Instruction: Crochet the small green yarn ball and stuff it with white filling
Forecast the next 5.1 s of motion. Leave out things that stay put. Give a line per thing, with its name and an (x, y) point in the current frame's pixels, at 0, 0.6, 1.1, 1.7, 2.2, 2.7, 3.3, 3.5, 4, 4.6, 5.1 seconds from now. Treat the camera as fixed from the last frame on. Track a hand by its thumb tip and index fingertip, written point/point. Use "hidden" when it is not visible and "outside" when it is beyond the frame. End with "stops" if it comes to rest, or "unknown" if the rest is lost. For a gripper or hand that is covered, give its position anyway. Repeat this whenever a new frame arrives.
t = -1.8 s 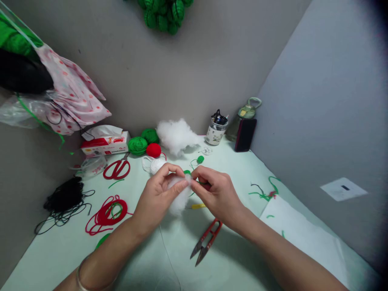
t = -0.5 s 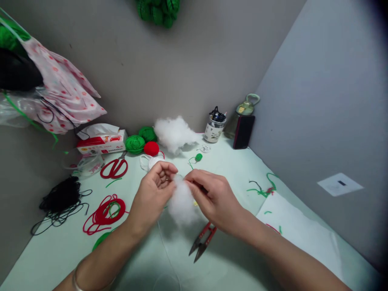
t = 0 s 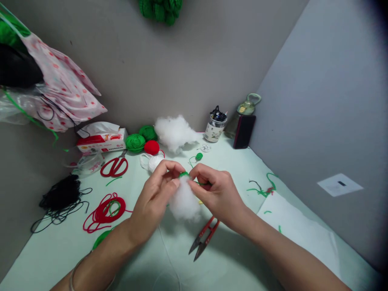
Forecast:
small tuft of white filling: (184, 200) (177, 207) (189, 201) (184, 204) (186, 205) (190, 207) (192, 197) (197, 194) (179, 188) (180, 175) (183, 203)
left hand: (182, 175)/(183, 173) (183, 178)/(175, 173) (189, 179)/(183, 174) (185, 180)/(178, 175) (187, 176)/(178, 176) (189, 179)/(180, 177) (182, 173)/(186, 169) (191, 185)/(188, 169) (183, 189)/(178, 176) (185, 180)/(182, 174) (185, 186)/(187, 184)
right hand: (190, 183)/(194, 190) (186, 191)/(187, 193) (194, 179)/(197, 186) (188, 180)/(195, 188) (189, 183)/(196, 190) (193, 183)/(197, 191) (195, 178)/(203, 185) (194, 180)/(202, 186) (191, 197)/(191, 198) (191, 184)/(193, 195) (184, 180)/(190, 186)

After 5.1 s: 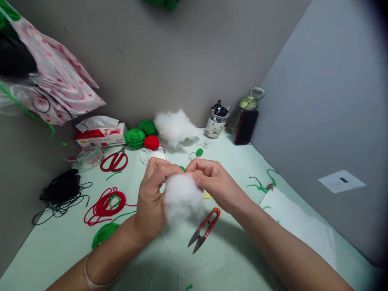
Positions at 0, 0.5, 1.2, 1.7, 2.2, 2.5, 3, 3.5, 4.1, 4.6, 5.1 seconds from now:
small tuft of white filling: (182, 197) (189, 193) (178, 198) (185, 193) (183, 197) (187, 197) (183, 195) (181, 201) (179, 196) (182, 193) (187, 194)
left hand: (185, 181)/(187, 178) (183, 173)/(194, 170) (179, 173)/(171, 169) (187, 172)/(180, 169) (181, 175)/(174, 171) (189, 174)/(181, 172) (184, 174)/(176, 172) (185, 175)/(176, 174) (188, 174)/(178, 171) (179, 165)/(180, 169) (185, 174)/(177, 169)
right hand: (184, 174)/(190, 181) (197, 171)/(202, 179) (188, 187)/(190, 190) (195, 175)/(200, 182) (186, 178)/(193, 186) (191, 173)/(199, 183) (192, 179)/(196, 183) (187, 182)/(193, 193) (192, 177)/(197, 186) (192, 177)/(198, 184) (189, 173)/(195, 187)

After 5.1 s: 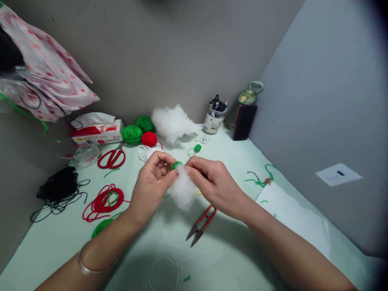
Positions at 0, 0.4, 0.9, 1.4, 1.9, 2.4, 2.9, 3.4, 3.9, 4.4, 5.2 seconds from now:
small green crocheted ball: (177, 165) (177, 165) (175, 168) (176, 167) (175, 163) (176, 167) (182, 160) (181, 158) (183, 156) (172, 168) (176, 169)
small tuft of white filling: (183, 189) (178, 190) (173, 190) (172, 192) (174, 188) (172, 194) (178, 188) (175, 176) (177, 176) (173, 191) (171, 193)
left hand: (181, 169)/(173, 165) (178, 168)/(173, 164) (178, 168)/(171, 165) (172, 168)/(175, 166) (174, 167)/(168, 162) (170, 169)/(174, 167) (174, 164)/(175, 162) (173, 168)/(172, 155) (178, 170)/(176, 157) (174, 171)/(170, 164) (182, 168)/(172, 167)
right hand: (185, 168)/(191, 182) (184, 174)/(191, 181) (185, 179)/(189, 188) (180, 179)/(186, 189) (182, 172)/(184, 178) (179, 178)/(182, 187) (188, 169)/(192, 175) (183, 161)/(189, 170) (186, 158)/(189, 169) (185, 185)/(183, 184) (186, 183)/(187, 186)

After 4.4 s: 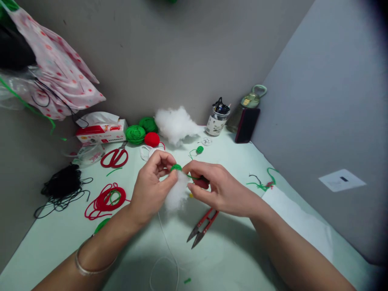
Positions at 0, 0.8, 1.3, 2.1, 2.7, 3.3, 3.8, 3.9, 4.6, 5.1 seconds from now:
small tuft of white filling: (177, 192) (175, 193) (178, 192) (174, 188) (177, 175) (174, 167) (174, 163) (172, 164) (174, 162) (167, 171)
left hand: (178, 172)/(174, 165) (186, 169)/(176, 167) (186, 166)/(178, 167) (186, 169)/(174, 169) (186, 175)/(189, 175) (189, 172)/(187, 172) (188, 176)/(188, 178) (185, 176)/(187, 180) (192, 168)/(194, 168) (183, 174)/(174, 168)
right hand: (189, 185)/(186, 185) (190, 184)/(191, 187) (187, 173)/(195, 179) (185, 178)/(190, 181) (192, 173)/(193, 181) (189, 175)/(191, 181) (188, 175)/(194, 190) (188, 184)/(187, 190) (190, 170)/(190, 179) (185, 181)/(185, 189)

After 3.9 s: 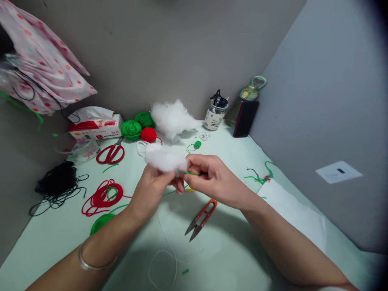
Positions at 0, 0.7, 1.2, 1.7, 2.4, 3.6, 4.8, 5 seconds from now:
small tuft of white filling: (167, 158) (169, 157) (162, 166) (164, 172) (168, 183) (177, 187) (186, 186) (184, 189)
left hand: (182, 171)/(183, 175) (188, 162)/(191, 162) (179, 169)/(170, 163) unknown
right hand: (184, 179)/(183, 185) (186, 165)/(186, 174) (181, 176)/(181, 184) (194, 155)/(204, 166) (182, 171)/(188, 176) (186, 174)/(197, 179) (188, 164)/(201, 174) (187, 167)/(193, 179)

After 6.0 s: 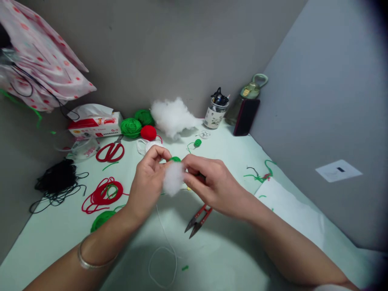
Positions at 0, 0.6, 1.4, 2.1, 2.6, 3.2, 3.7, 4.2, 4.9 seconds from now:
small tuft of white filling: (173, 178) (190, 164) (176, 167) (181, 154) (173, 155) (168, 150) (175, 151) (176, 150) (185, 167)
left hand: (181, 164)/(169, 161) (189, 167)/(180, 159) (185, 168)/(168, 162) (191, 167)/(180, 157) (173, 169)/(169, 159) (173, 163)/(170, 153) (179, 158)/(172, 159) (184, 159)/(175, 159) (176, 166)/(179, 158)
right hand: (184, 175)/(186, 182) (194, 162)/(201, 170) (184, 171)/(189, 181) (181, 159)/(194, 168) (175, 175)/(181, 184) (188, 153)/(193, 156) (179, 164)/(186, 173) (184, 163)/(187, 176) (185, 170)/(189, 172)

